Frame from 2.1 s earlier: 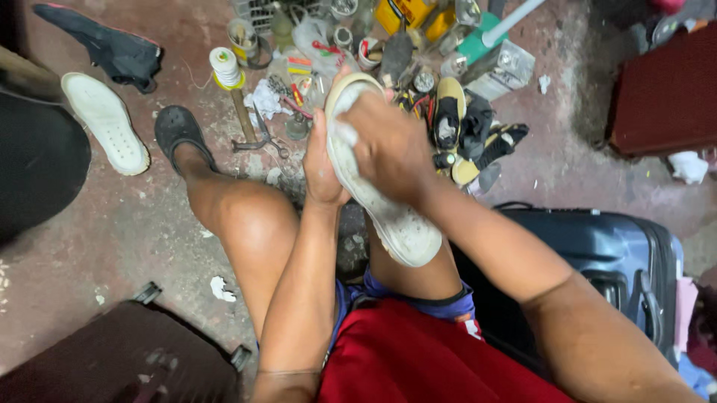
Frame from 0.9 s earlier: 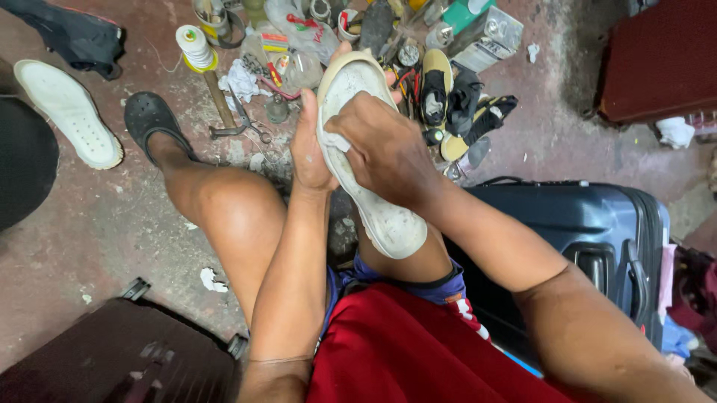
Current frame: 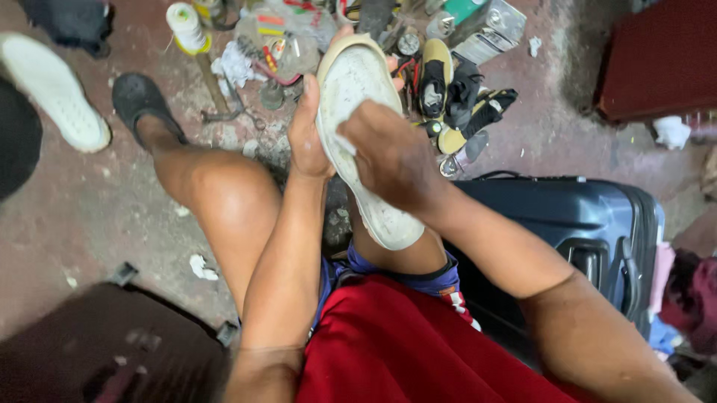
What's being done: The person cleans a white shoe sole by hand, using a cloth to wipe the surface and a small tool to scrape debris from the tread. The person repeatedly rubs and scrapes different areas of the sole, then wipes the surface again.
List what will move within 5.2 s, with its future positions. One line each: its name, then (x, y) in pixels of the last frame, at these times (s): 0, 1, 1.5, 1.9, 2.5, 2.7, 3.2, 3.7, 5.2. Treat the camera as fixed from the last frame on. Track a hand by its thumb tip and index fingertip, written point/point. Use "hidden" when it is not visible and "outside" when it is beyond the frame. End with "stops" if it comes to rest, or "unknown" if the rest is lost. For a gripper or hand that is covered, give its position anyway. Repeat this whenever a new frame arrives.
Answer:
white shoe sole: (365, 146) (364, 148) (371, 151) (371, 158) (363, 149) (363, 142) (356, 150) (351, 147) (338, 86)
small white cloth: (345, 146) (359, 179) (381, 142) (337, 99) (376, 145) (360, 98) (324, 153) hidden (384, 119)
left hand: (297, 78)/(345, 33) (299, 69)/(344, 33) (309, 78)/(348, 46) (304, 80)/(346, 53) (288, 76)/(332, 39) (286, 77)/(331, 36) (279, 73)/(338, 31) (284, 76)/(340, 37) (311, 105)/(307, 75)
right hand: (358, 154)/(340, 139) (378, 175)/(363, 158) (387, 138)/(381, 129) (344, 103)/(336, 90) (385, 141)/(376, 137) (378, 112)/(368, 99) (338, 155)/(323, 142) (339, 177)/(334, 168) (351, 124)/(346, 102)

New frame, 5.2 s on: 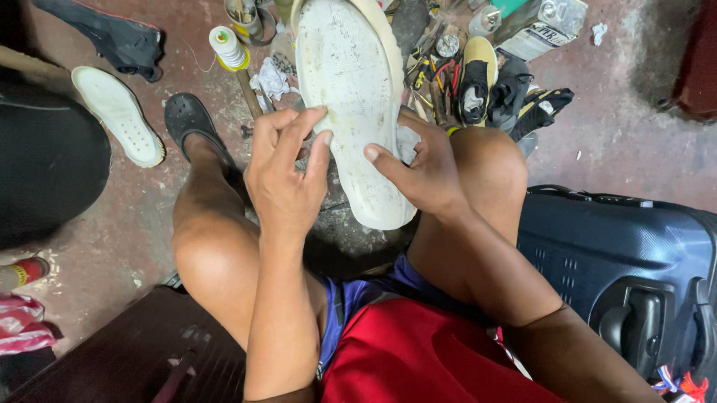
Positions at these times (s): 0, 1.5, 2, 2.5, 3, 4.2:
white shoe sole: (356, 110) (354, 123) (355, 117) (349, 124) (357, 112) (353, 115)
small white cloth: (408, 143) (407, 152) (407, 150) (400, 159) (405, 149) (403, 148)
left hand: (325, 137)/(317, 109) (333, 136)/(324, 132) (334, 133)/(323, 120) (336, 135)/(328, 132) (330, 132)/(322, 123) (316, 131)/(314, 113)
right hand: (370, 152)/(366, 124) (378, 164)/(372, 137) (378, 161)/(380, 139) (375, 169)/(384, 147) (376, 156)/(377, 131) (372, 155)/(379, 140)

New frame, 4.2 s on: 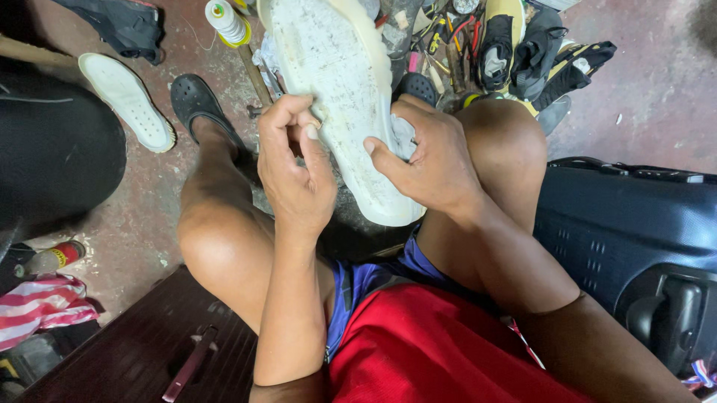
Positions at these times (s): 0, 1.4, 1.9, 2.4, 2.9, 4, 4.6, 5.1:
white shoe sole: (345, 103) (331, 113) (335, 121) (345, 119) (345, 122) (340, 130) (352, 116) (347, 117)
small white cloth: (403, 135) (398, 145) (395, 156) (402, 148) (404, 149) (398, 147) (406, 136) (405, 138)
left hand: (306, 124)/(301, 104) (362, 140)/(350, 128) (362, 138)/(355, 128) (370, 139)/(357, 129) (372, 141)/(364, 135) (343, 142)/(336, 134) (323, 136)/(317, 137) (313, 138)/(299, 130)
right hand: (370, 145)/(378, 128) (367, 156)/(362, 131) (372, 162)/(386, 144) (378, 162)/(380, 140) (375, 160)/(374, 137) (372, 164)/(372, 143) (380, 154)/(381, 138) (376, 152)/(385, 133)

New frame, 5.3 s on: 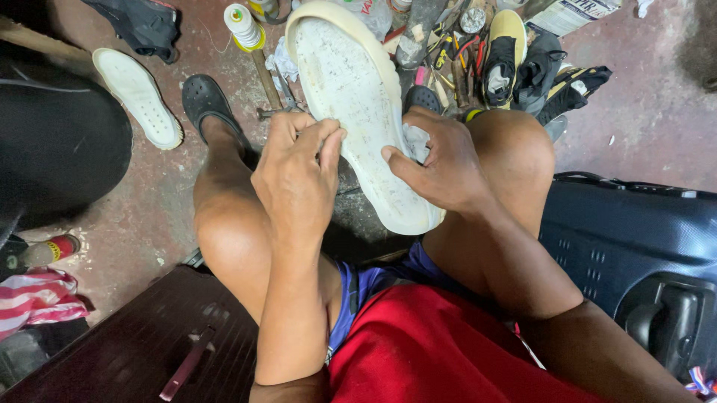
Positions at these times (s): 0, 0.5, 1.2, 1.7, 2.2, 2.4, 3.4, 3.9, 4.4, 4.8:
white shoe sole: (363, 118) (367, 122) (351, 151) (341, 162) (342, 160) (338, 157) (363, 168) (368, 165) (369, 160) (352, 175)
small white cloth: (416, 141) (421, 140) (409, 156) (443, 133) (347, 214) (343, 217) (317, 169) hidden hidden hidden
left hand: (343, 136)/(332, 124) (349, 131)/(338, 125) (227, 126)/(282, 76) (229, 118)/(291, 53) (246, 117)/(298, 50) (242, 117)/(294, 50) (276, 113)/(334, 72) (288, 106)/(333, 69) (288, 105)/(338, 80) (261, 123)/(328, 66)
right hand: (387, 154)/(394, 137) (395, 154)/(400, 139) (381, 178)/(367, 166) (442, 142)/(422, 127) (367, 224)/(348, 203) (378, 236)/(354, 216) (309, 164)/(305, 153) (304, 148)/(303, 142) (312, 164)/(303, 155) (345, 187)/(346, 178)

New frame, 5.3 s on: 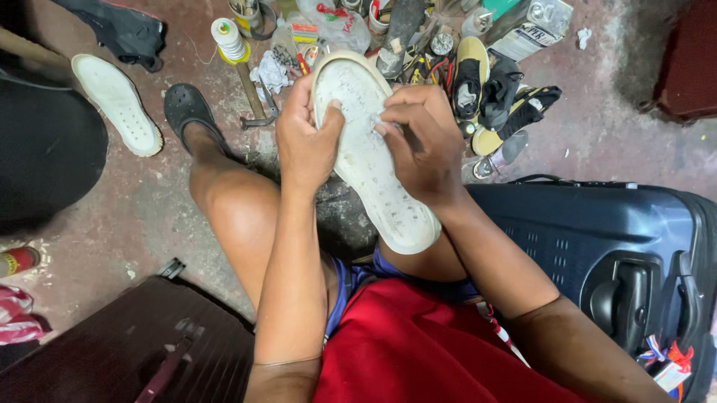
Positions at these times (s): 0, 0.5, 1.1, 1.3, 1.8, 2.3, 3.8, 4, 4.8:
white shoe sole: (370, 152) (373, 157) (385, 150) (389, 151) (392, 147) (400, 138) (343, 140) (347, 147) (339, 142)
small white cloth: (379, 121) (378, 126) (385, 116) (384, 117) (388, 117) (395, 106) (412, 216) (421, 189) (388, 214)
left hand: (338, 106)/(330, 76) (334, 108)/(334, 86) (333, 109)/(326, 80) (352, 113)/(347, 85) (357, 102)/(352, 87) (348, 100)/(355, 83) (319, 166)/(332, 96) (324, 167)/(323, 91) (303, 138)/(344, 90)
right hand: (378, 125)/(388, 117) (380, 126)/(391, 118) (395, 115)/(401, 110) (396, 116)/(403, 109) (401, 117)/(409, 111) (412, 106)/(420, 104) (415, 224)/(408, 216) (419, 209)/(411, 202) (373, 221)/(368, 218)

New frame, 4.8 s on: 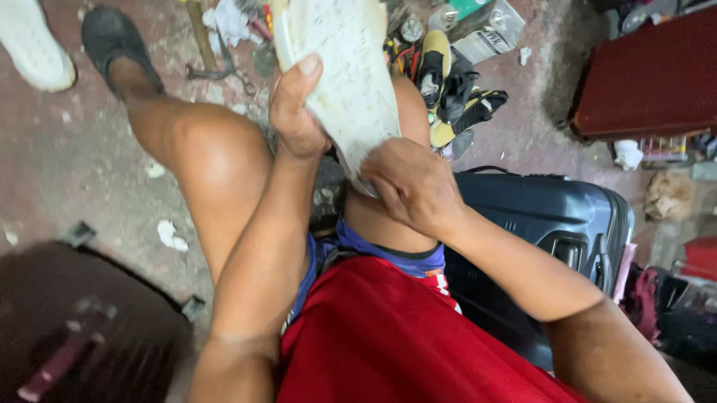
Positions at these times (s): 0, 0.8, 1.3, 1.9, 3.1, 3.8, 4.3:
white shoe sole: (345, 73) (198, 59) (318, 111) (257, 94) (183, 97) (237, 91) (139, 189)
small white cloth: (365, 179) hidden hidden hidden (314, 144) stops
left hand: (310, 57)/(356, 15) (64, 75)/outside (246, 26)/(349, 34) (185, 3)/(274, 16) (2, 65)/(172, 18) (154, 40)/(199, 14) (67, 93)/(139, 85)
right hand: (368, 169)/(364, 163) (349, 167)/(334, 135) (431, 31)/(409, 12) (466, 56)/(454, 42) (403, 117)/(379, 114) (380, 150)/(370, 144) (343, 147)/(342, 135)

